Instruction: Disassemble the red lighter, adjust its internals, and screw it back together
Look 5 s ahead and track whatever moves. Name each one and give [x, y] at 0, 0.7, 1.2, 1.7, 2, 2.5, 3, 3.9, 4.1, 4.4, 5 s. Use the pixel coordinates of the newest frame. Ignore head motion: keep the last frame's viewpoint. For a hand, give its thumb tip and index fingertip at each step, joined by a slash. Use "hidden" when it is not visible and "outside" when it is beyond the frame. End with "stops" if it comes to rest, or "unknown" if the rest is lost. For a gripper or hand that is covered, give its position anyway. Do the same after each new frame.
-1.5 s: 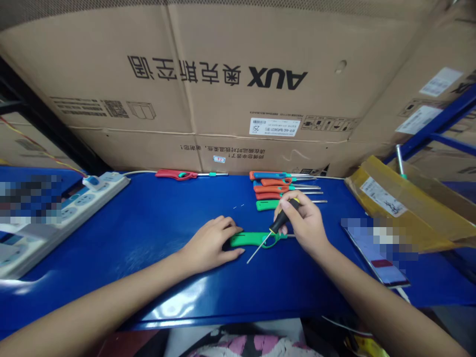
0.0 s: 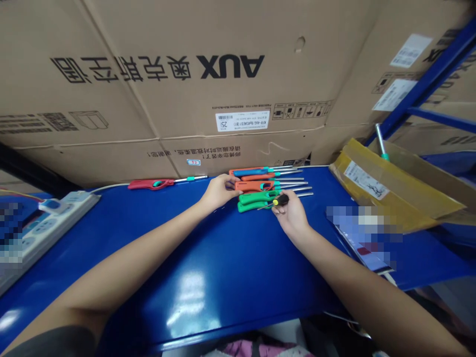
orange utility lighter: [234, 173] [234, 173] [234, 173] [234, 173] [234, 173] [234, 173] [234, 173] [234, 173] [251, 171] [254, 170] [258, 172]
blue utility lighter: [251, 173] [251, 173] [251, 173] [256, 184] [254, 184] [260, 177] [260, 176] [248, 192] stops
left hand: [242, 192]/[241, 184] [242, 203]/[244, 186] [244, 192]/[242, 184] [245, 186]/[243, 181] [237, 192]/[242, 182] [250, 180]/[247, 177] [253, 181]/[250, 179] [242, 183]/[241, 179] [249, 178]/[246, 176] [258, 178]/[254, 175] [268, 181]/[267, 174]

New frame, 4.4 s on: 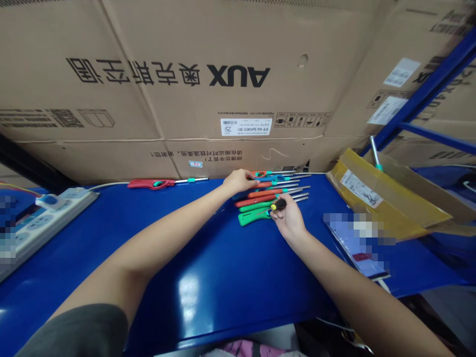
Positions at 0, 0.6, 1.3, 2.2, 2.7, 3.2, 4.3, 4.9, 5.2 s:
black and yellow screwdriver: [277, 205] [277, 206] [275, 207] [274, 207] [274, 206] [273, 205] [273, 204] [272, 195] [273, 193]
orange utility lighter: [255, 175] [259, 176] [260, 175] [260, 175] [257, 175] [259, 176] [260, 181] [238, 260] [232, 255]
blue utility lighter: [250, 195] [250, 195] [250, 195] [241, 192] [240, 196] stops
left hand: [258, 182]/[254, 179] [267, 185]/[267, 178] [256, 187]/[255, 183] [241, 206]/[240, 183] [244, 188]/[249, 173] [251, 178]/[249, 172] [247, 190]/[245, 176] [212, 268]/[223, 258] [209, 257]/[219, 243]
right hand: [279, 195]/[283, 199] [278, 195]/[281, 200] [278, 196]/[279, 199] [277, 195]/[280, 199] [280, 194]/[283, 199] [279, 192]/[283, 199] [279, 192]/[281, 197] [276, 192]/[281, 186] [278, 190]/[284, 185]

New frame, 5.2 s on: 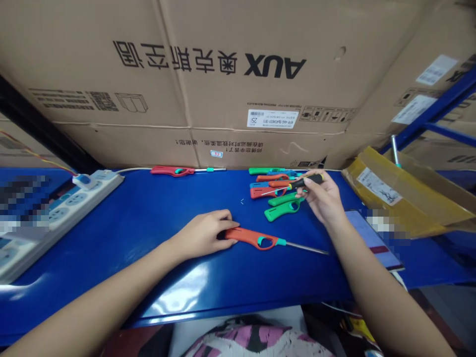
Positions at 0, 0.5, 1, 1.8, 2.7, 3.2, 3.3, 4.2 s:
black and yellow screwdriver: [297, 183] [278, 195] [276, 195] [284, 191] [269, 199] [270, 200] [270, 200] [254, 204]
orange utility lighter: [254, 239] [254, 225] [253, 226] [255, 228] [256, 226] [256, 226] [256, 226] [250, 229]
left hand: [232, 240]/[240, 228] [238, 233]/[237, 224] [239, 236]/[239, 225] [245, 232]/[241, 217] [240, 220]/[241, 219] [240, 219]/[241, 221] [240, 220]/[241, 222] [242, 243]/[244, 224]
right hand: [304, 180]/[308, 177] [276, 192]/[281, 191] [274, 193]/[279, 192] [288, 185]/[294, 184] [276, 190]/[282, 189] [277, 191]/[284, 190] [277, 192]/[284, 190] [247, 201]/[244, 193]

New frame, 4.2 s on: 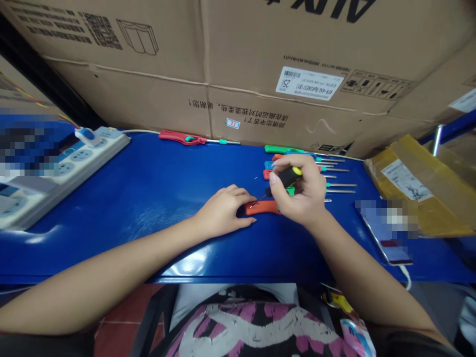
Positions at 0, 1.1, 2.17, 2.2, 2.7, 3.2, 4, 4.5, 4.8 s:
black and yellow screwdriver: [283, 180] [283, 185] [297, 181] [297, 182] [291, 186] [283, 188] [277, 186] stops
left hand: [254, 220]/[257, 202] [251, 216]/[258, 204] [258, 206]/[259, 206] [258, 205]/[258, 206] [259, 214]/[258, 203] [253, 217]/[257, 204] stops
right hand: [272, 177]/[274, 167] [274, 181]/[276, 174] [299, 169]/[308, 166] [299, 169]/[307, 166] [285, 180]/[288, 176] [275, 184]/[277, 178] [262, 184]/[269, 175] [267, 187]/[263, 169] [268, 186]/[264, 175]

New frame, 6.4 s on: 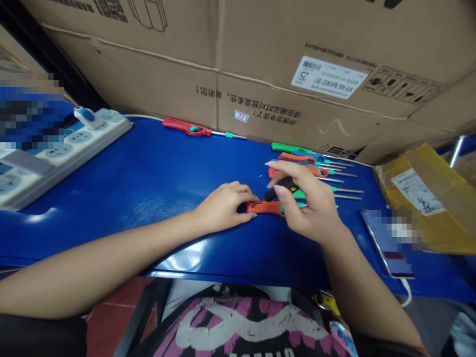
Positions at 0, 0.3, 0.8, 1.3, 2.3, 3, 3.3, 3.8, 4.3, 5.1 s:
black and yellow screwdriver: [280, 189] [282, 192] [277, 193] [281, 199] [275, 195] [280, 195] [279, 194] [276, 193] [283, 193] [279, 188]
right hand: [276, 190]/[268, 167] [284, 194]/[268, 170] [274, 197]/[264, 174] [274, 199]/[270, 178] [281, 199]/[262, 177] [285, 197]/[266, 174] [284, 199]/[264, 176] [277, 199]/[262, 174] [271, 196]/[266, 172] [280, 193]/[267, 157]

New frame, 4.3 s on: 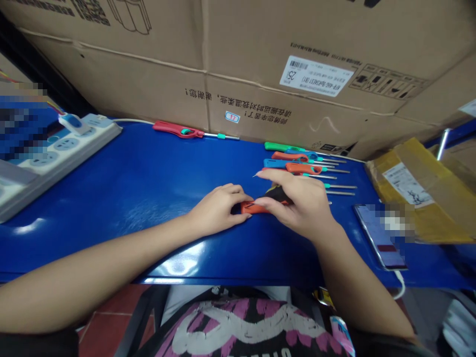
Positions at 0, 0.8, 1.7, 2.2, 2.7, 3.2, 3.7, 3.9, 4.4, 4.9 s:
black and yellow screwdriver: [274, 193] [270, 189] [274, 191] [269, 189] [267, 198] [292, 187] [345, 209] [328, 209] [314, 188] [306, 190]
orange utility lighter: [258, 208] [263, 208] [260, 208] [261, 208] [255, 208] [269, 215] [306, 171] [303, 155] stops
left hand: [248, 213]/[253, 206] [249, 214]/[252, 208] [247, 213]/[253, 205] [249, 213]/[251, 207] [248, 211]/[249, 209] [253, 220]/[257, 215] [282, 168]/[285, 161] [285, 153]/[285, 147] [287, 158]/[288, 150] [183, 133]/[186, 125]
right hand: [262, 197]/[257, 173] [271, 194]/[256, 158] [261, 196]/[257, 174] [265, 198]/[248, 168] [256, 197]/[253, 183] [276, 181]/[278, 176] [346, 196]/[349, 198] [324, 200]/[331, 204] [303, 186]/[305, 186] [295, 195]/[296, 194]

